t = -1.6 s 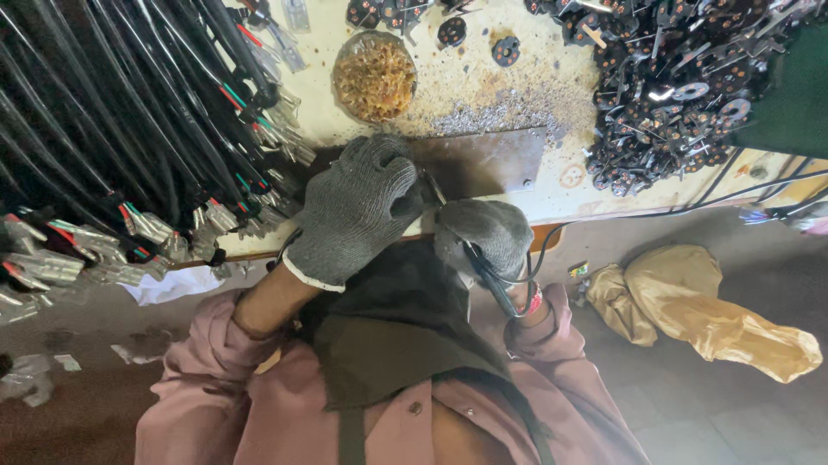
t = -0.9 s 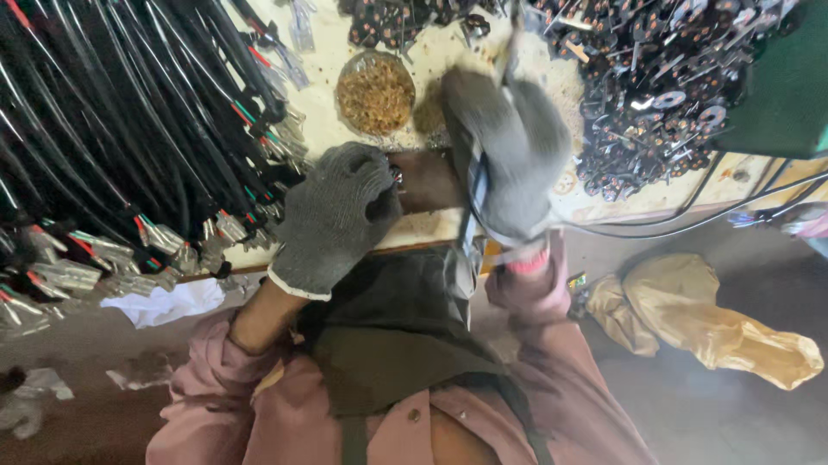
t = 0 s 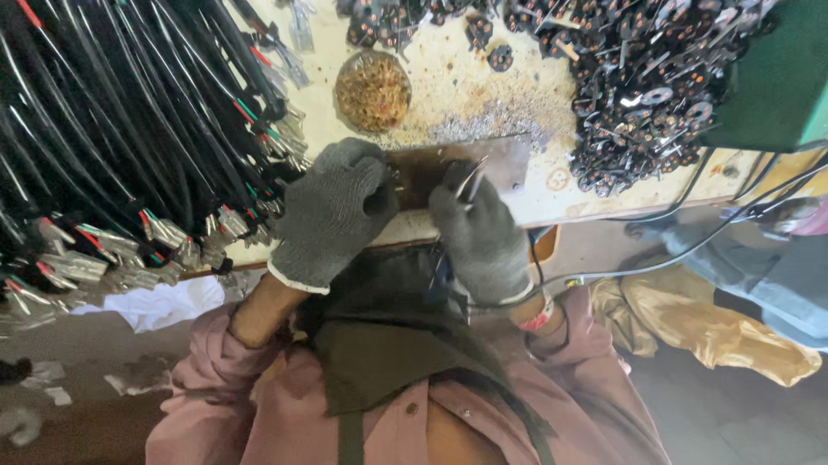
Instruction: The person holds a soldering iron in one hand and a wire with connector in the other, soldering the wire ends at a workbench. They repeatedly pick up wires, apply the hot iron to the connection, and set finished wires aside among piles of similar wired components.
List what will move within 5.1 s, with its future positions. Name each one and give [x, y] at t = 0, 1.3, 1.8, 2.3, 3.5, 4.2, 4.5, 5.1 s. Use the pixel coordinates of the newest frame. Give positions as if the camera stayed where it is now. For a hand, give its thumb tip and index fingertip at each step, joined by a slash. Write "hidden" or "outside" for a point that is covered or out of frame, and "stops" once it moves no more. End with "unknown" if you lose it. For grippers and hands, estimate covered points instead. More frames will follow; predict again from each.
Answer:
soldering iron: [455, 222] [535, 214] [518, 218] [545, 241] [492, 233] [499, 265] [472, 263] [515, 226]
black cable with connector: hidden hidden hidden [432, 246] [414, 223] [421, 227] [410, 221] [360, 167]
left hand: [387, 191]/[380, 181] [434, 196]/[407, 99] [159, 152]/[77, 105] [401, 276]/[412, 256] [406, 236]/[402, 217] [411, 251]/[414, 229] [399, 234]/[404, 214] [371, 172]/[354, 169]
right hand: [445, 205]/[437, 180] [515, 189]/[522, 188] [511, 187]/[520, 173] [496, 185]/[489, 189] [427, 220]/[436, 208] [429, 233]/[434, 229] [416, 241]/[433, 213] [472, 194]/[487, 172]

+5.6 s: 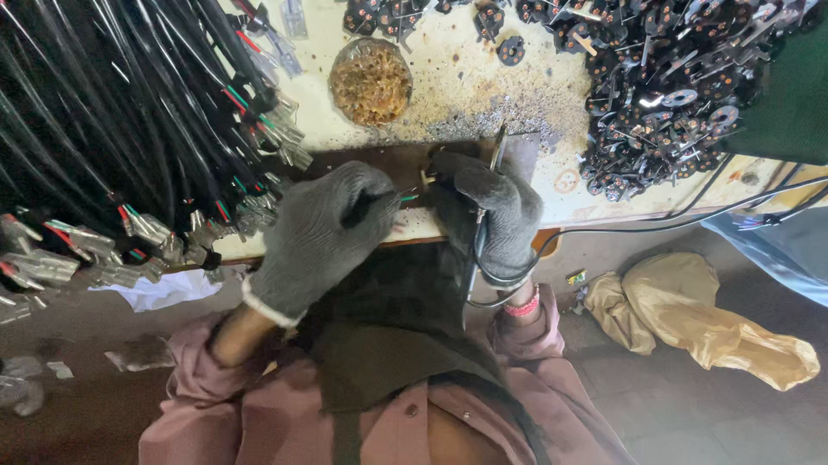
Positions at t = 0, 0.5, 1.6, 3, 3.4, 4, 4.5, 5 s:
soldering iron: [483, 213] [486, 256] [480, 257] [473, 255] [479, 255] [553, 287] [488, 212] [450, 259]
black cable with connector: [391, 201] [280, 250] [290, 245] [289, 242] [288, 243] [282, 245] [284, 244] [284, 253]
left hand: [396, 202]/[384, 186] [404, 199]/[399, 186] [418, 205]/[414, 186] [417, 203]/[408, 190] [418, 202]/[408, 194] [415, 195]/[403, 195] [415, 205]/[400, 195] [414, 184]/[400, 188]
right hand: [422, 185]/[456, 168] [458, 243]/[466, 223] [448, 249]/[457, 229] [444, 241]/[454, 228] [455, 237]/[468, 225] [466, 217]/[492, 205] [439, 196]/[482, 180] [422, 240]/[435, 230]

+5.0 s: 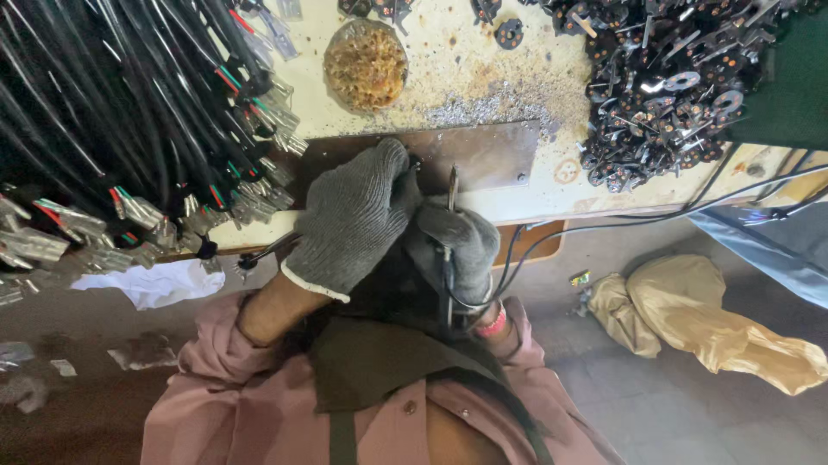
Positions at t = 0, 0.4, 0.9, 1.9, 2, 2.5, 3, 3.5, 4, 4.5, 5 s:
soldering iron: [449, 252] [492, 226] [486, 235] [504, 226] [499, 229] [462, 221] [465, 221] [493, 236] [458, 258] [467, 255] [469, 254]
black cable with connector: [281, 243] [399, 204] [402, 195] [324, 70] [326, 91] [404, 205] [262, 243] [269, 236] [271, 236] stops
round black switch disc: [414, 164] [411, 155] [385, 147] [288, 12] [280, 36] [344, 103] [385, 145] [413, 174] stops
left hand: [412, 174]/[398, 178] [403, 218]/[405, 185] [402, 201]/[399, 193] [342, 59]/[327, 64] [363, 63]/[337, 71] [379, 214]/[388, 192] [401, 198]/[396, 186] [402, 187]/[389, 180] [407, 194]/[390, 189] [413, 204]/[398, 190] [410, 197]/[398, 190]
right hand: [421, 233]/[434, 222] [433, 208]/[453, 194] [433, 204]/[469, 193] [462, 192]/[496, 187] [455, 190]/[480, 182] [410, 201]/[430, 188] [413, 205]/[438, 171] [443, 210]/[446, 199] [437, 241]/[439, 230] [438, 237]/[448, 223] [449, 252]/[454, 222]

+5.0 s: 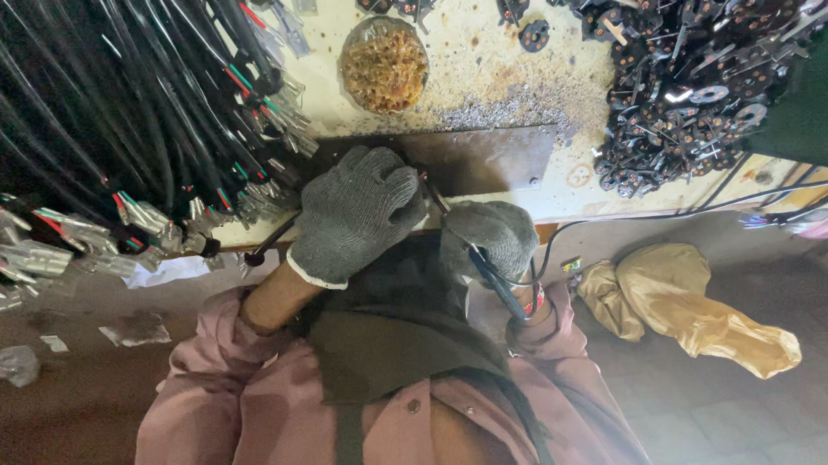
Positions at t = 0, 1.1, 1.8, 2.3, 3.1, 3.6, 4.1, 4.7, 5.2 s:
soldering iron: [474, 252] [485, 248] [541, 242] [539, 97] [517, 196] [528, 212] [465, 225] [497, 239] [546, 232]
black cable with connector: [281, 231] [280, 232] [277, 233] [260, 237] [261, 236] [260, 236] [260, 236] [280, 235] [396, 204]
round black switch disc: [422, 176] [425, 178] [409, 172] [396, 168] [398, 163] [398, 164] [398, 166] [428, 179] [467, 200]
round black switch disc: [512, 8] [512, 8] [512, 8] [496, 71] [475, 150] [470, 158] [491, 170] [466, 146] [466, 146]
left hand: [418, 195]/[406, 188] [417, 202]/[405, 189] [412, 200]/[401, 185] [392, 188]/[379, 182] [392, 187]/[379, 181] [395, 181]/[382, 176] [391, 179]/[378, 178] [425, 195]/[414, 183] [380, 224]/[384, 198]
right hand: [453, 248]/[460, 219] [450, 247]/[457, 220] [516, 232]/[514, 206] [510, 45]/[536, 36] [477, 166]/[502, 156] [474, 171]/[511, 162] [469, 201]/[479, 182] [460, 201]/[458, 192] [527, 206]/[534, 194]

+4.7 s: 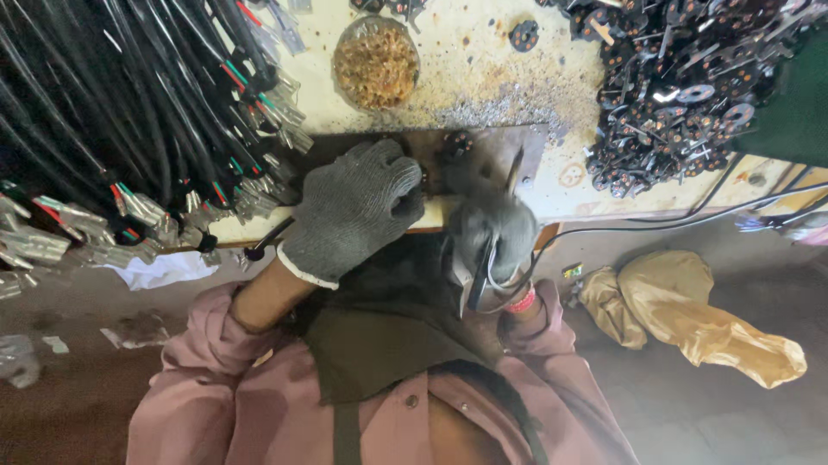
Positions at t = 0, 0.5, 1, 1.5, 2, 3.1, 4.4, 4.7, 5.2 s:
soldering iron: [492, 239] [540, 232] [530, 218] [526, 214] [490, 275] [548, 220] [478, 237] [469, 231] [472, 246]
black cable with connector: [277, 231] [392, 203] hidden hidden hidden hidden hidden hidden hidden
black cable with connector: hidden hidden hidden hidden [432, 141] [433, 211] [403, 213] [385, 209] [395, 228]
round black switch disc: [423, 178] [462, 200] hidden hidden hidden hidden hidden hidden hidden
left hand: [420, 194]/[410, 182] [376, 222]/[380, 197] [387, 267]/[402, 238] [179, 100]/[124, 55] [410, 196]/[429, 182] [290, 161]/[291, 146] [380, 232]/[383, 221] [365, 225]/[369, 205] [385, 246]/[386, 225]
right hand: [455, 200]/[454, 192] [522, 206]/[528, 195] [518, 184]/[527, 179] [517, 182]/[527, 174] [485, 218]/[474, 192] [532, 176]/[552, 179] [429, 212]/[459, 196] [415, 211]/[459, 186] [405, 250]/[450, 214]

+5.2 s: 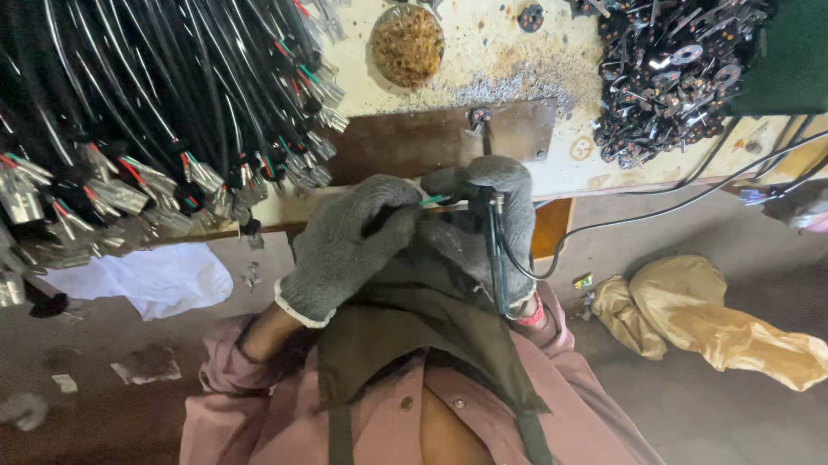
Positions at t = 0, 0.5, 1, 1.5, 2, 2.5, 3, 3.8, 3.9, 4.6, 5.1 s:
soldering iron: [494, 217] [536, 212] [527, 214] [517, 196] [526, 192] [511, 180] [513, 190] [495, 224] [498, 225] [504, 226] [509, 221]
black cable with connector: [422, 203] [449, 211] [448, 205] [441, 199] [452, 193] [286, 192] [313, 226] [318, 219] stops
round black switch disc: [479, 119] [479, 119] [479, 119] [479, 119] [479, 119] [470, 125] [443, 137] stops
left hand: [415, 216]/[414, 197] [444, 228]/[441, 212] [445, 223]/[437, 209] [433, 214]/[436, 194] [443, 206]/[443, 194] [390, 74]/[375, 74] [426, 175]/[420, 156] [442, 165]/[436, 152] [444, 176]/[440, 155] [447, 176]/[443, 157] [443, 185]/[440, 150]
right hand: [431, 228]/[471, 188] [456, 213]/[500, 176] [456, 206]/[494, 172] [456, 205]/[477, 171] [459, 195]/[490, 159] [463, 152]/[504, 132] [453, 184]/[477, 158] [466, 218]/[482, 195] [467, 218]/[483, 196] [474, 216]/[487, 199] [484, 210]/[492, 192]

